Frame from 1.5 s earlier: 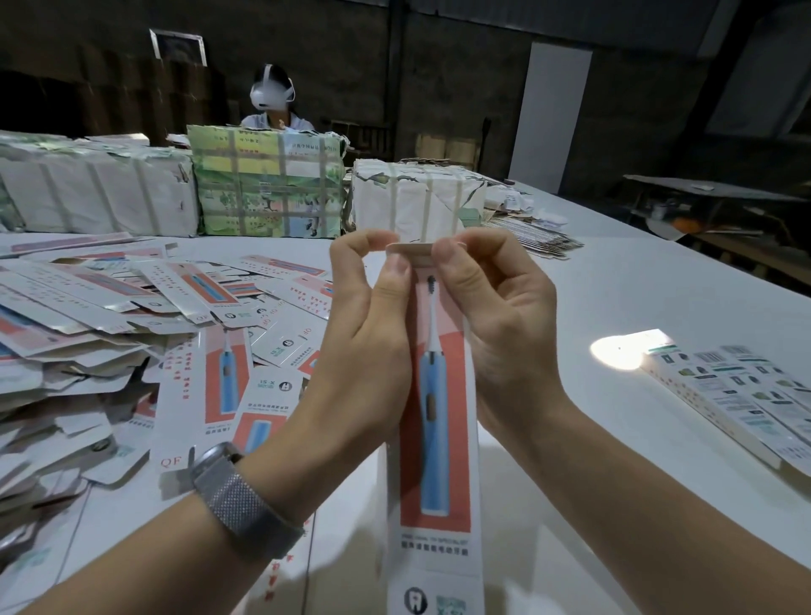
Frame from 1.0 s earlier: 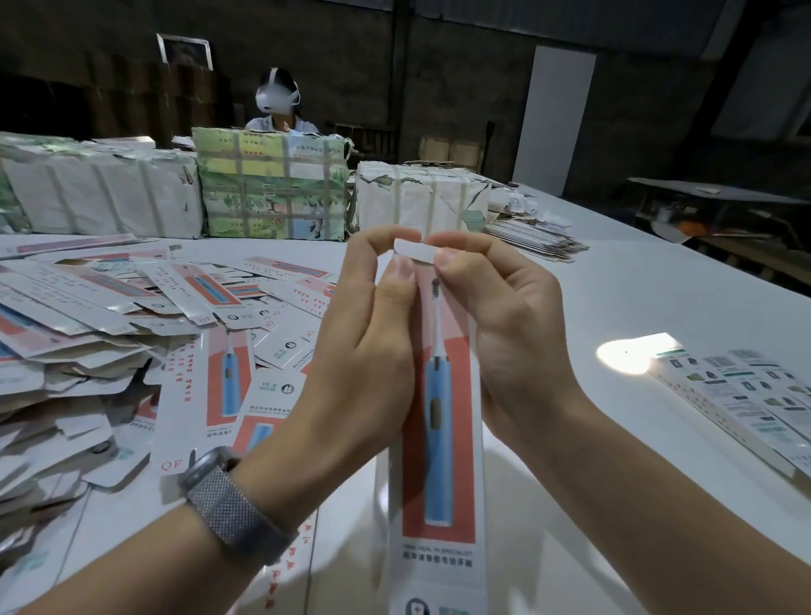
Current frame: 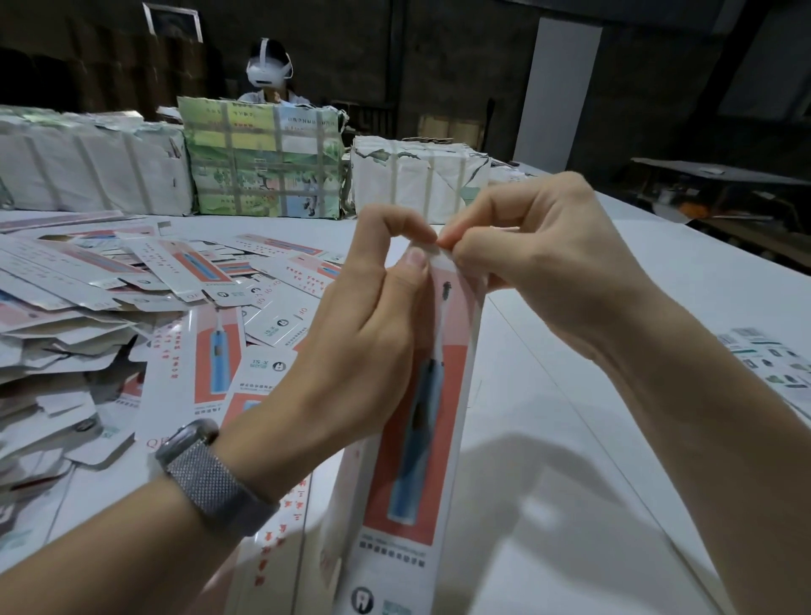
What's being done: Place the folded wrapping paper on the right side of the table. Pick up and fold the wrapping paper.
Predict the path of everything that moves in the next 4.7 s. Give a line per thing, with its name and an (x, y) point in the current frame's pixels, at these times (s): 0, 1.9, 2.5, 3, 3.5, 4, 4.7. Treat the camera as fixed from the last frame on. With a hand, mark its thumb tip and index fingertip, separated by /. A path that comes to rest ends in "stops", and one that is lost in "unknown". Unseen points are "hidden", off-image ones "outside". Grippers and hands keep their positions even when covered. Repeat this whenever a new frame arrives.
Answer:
red and white toothbrush carton: (412, 425) (744, 371) stops
red and white toothbrush carton: (289, 330) (348, 362) (381, 341) (450, 229) (446, 351) (418, 341) (403, 376)
left hand: (421, 243)/(436, 240) (402, 393)/(415, 343) (384, 353)/(410, 335) (411, 201)/(405, 196) (439, 221)/(476, 218) (411, 225)/(436, 200) (407, 196)/(505, 274)
right hand: (455, 244)/(444, 258) (546, 308)/(530, 292) (505, 243)/(490, 238) (608, 91)/(597, 65) (453, 211)/(429, 183) (429, 224)/(428, 169) (412, 225)/(445, 243)

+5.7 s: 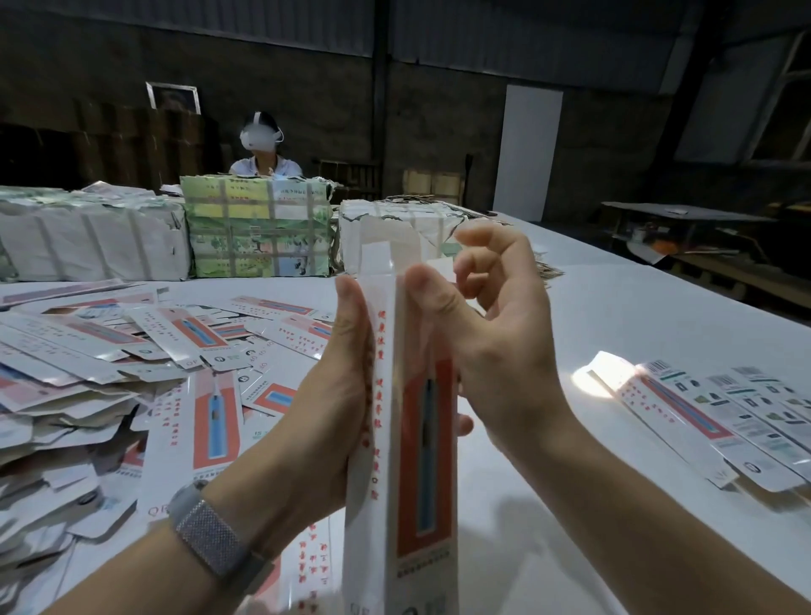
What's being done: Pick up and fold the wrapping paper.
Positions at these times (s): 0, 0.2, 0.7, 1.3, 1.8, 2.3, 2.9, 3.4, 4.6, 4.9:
red and white toothbrush carton: (408, 437) (417, 439) (421, 446) (418, 456) (424, 453) (416, 469) (400, 484) (411, 481) (415, 445) (429, 436)
left hand: (359, 293)/(470, 343) (356, 283)/(454, 317) (436, 320)/(418, 262) (402, 323)/(418, 296) (386, 310)/(405, 297) (392, 306)/(415, 309) (383, 288)/(403, 318) (428, 306)/(412, 280) (384, 276)/(385, 295) (372, 263)/(393, 287)
right hand: (407, 274)/(440, 244) (403, 290)/(435, 261) (430, 284)/(452, 268) (432, 297)/(427, 307) (422, 297)/(428, 293) (433, 306)/(415, 311) (408, 317)/(398, 316) (426, 297)/(408, 295) (414, 281)/(406, 273) (361, 348)/(393, 261)

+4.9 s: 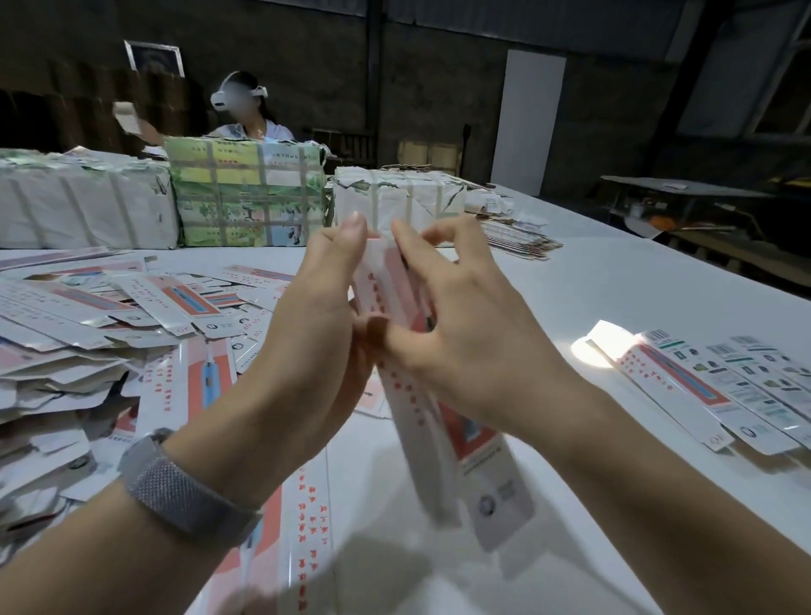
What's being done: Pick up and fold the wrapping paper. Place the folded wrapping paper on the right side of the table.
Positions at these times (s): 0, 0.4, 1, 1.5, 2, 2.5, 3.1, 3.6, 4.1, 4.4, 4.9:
red and white toothbrush carton: (431, 393) (525, 389) (669, 386) stops
red and white toothbrush carton: (278, 364) (278, 364) (278, 364) (337, 384) (365, 355) (449, 219) (437, 351) (410, 350) (384, 346) (378, 372) (399, 379)
left hand: (370, 214)/(391, 242) (438, 327)/(447, 268) (395, 435)/(438, 381) (389, 401)/(387, 389) (400, 339)/(420, 321) (443, 233)/(467, 165) (448, 271)/(407, 175) (422, 253)/(447, 236) (379, 221)/(462, 257) (383, 240)/(456, 279) (418, 247)/(457, 284)
right hand: (358, 307)/(391, 217) (469, 329)/(466, 285) (563, 332)/(555, 314) (470, 308)/(471, 304) (472, 281)/(470, 280) (483, 200)/(492, 144) (463, 225)/(426, 214) (413, 252)/(421, 204) (390, 262)/(405, 216) (400, 260)/(400, 227) (435, 241)/(423, 279)

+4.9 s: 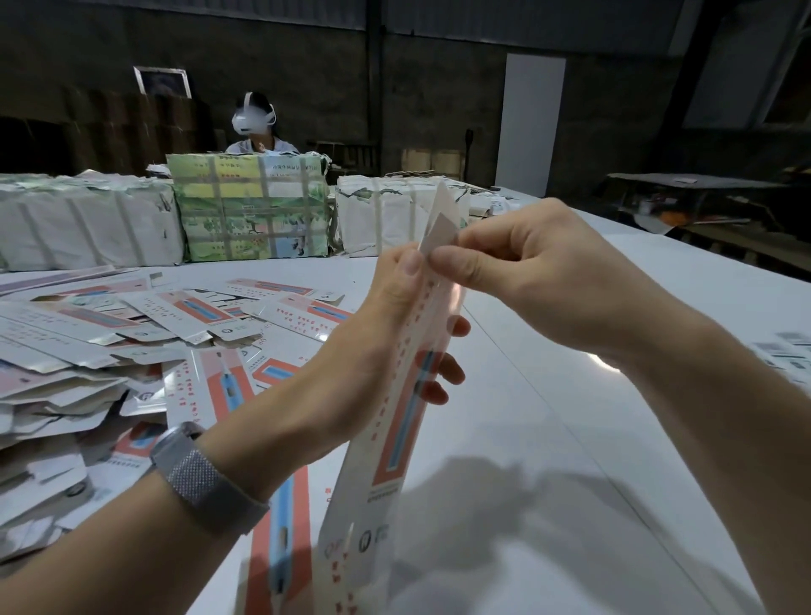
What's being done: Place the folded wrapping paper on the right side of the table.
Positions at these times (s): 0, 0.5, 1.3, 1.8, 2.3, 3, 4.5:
red and white toothbrush carton: (399, 399) (419, 393) (427, 382) (442, 390) (437, 403) (445, 425) (434, 428)
left hand: (418, 253)/(463, 290) (450, 261)/(449, 259) (403, 243)/(389, 232) (410, 260)/(419, 170) (403, 247)/(422, 239) (416, 262)/(439, 259) (409, 264)/(419, 251)
right hand: (436, 246)/(426, 286) (419, 225)/(440, 269) (443, 233)/(459, 175) (428, 245)/(456, 181) (416, 262)/(421, 242) (444, 248)/(414, 254) (439, 240)/(414, 250)

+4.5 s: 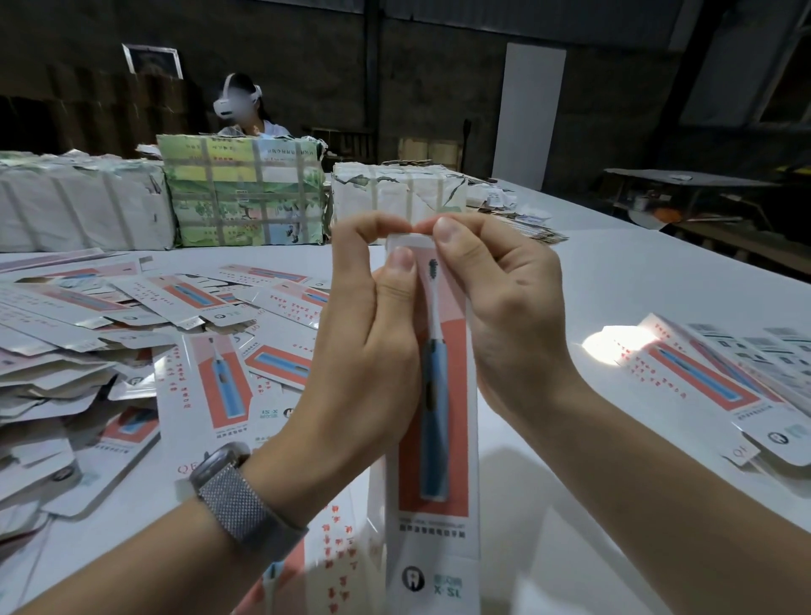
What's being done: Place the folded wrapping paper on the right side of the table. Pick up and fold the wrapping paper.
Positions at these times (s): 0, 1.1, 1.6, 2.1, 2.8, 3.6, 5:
red and white toothbrush carton: (433, 412) (475, 367) (694, 391) (707, 376) stops
red and white toothbrush carton: (284, 366) (284, 366) (284, 366) (284, 366) (321, 393) (418, 285) (408, 342)
left hand: (409, 248)/(419, 235) (404, 240)/(411, 216) (400, 313)/(409, 280) (380, 415)/(403, 355) (389, 386)/(394, 374) (406, 229)/(412, 231) (418, 273)/(436, 240)
right hand: (439, 224)/(413, 235) (403, 288)/(406, 222) (574, 351)/(569, 342) (529, 302)/(519, 297) (448, 297)/(439, 297) (510, 186)/(486, 198) (441, 226)/(443, 180)

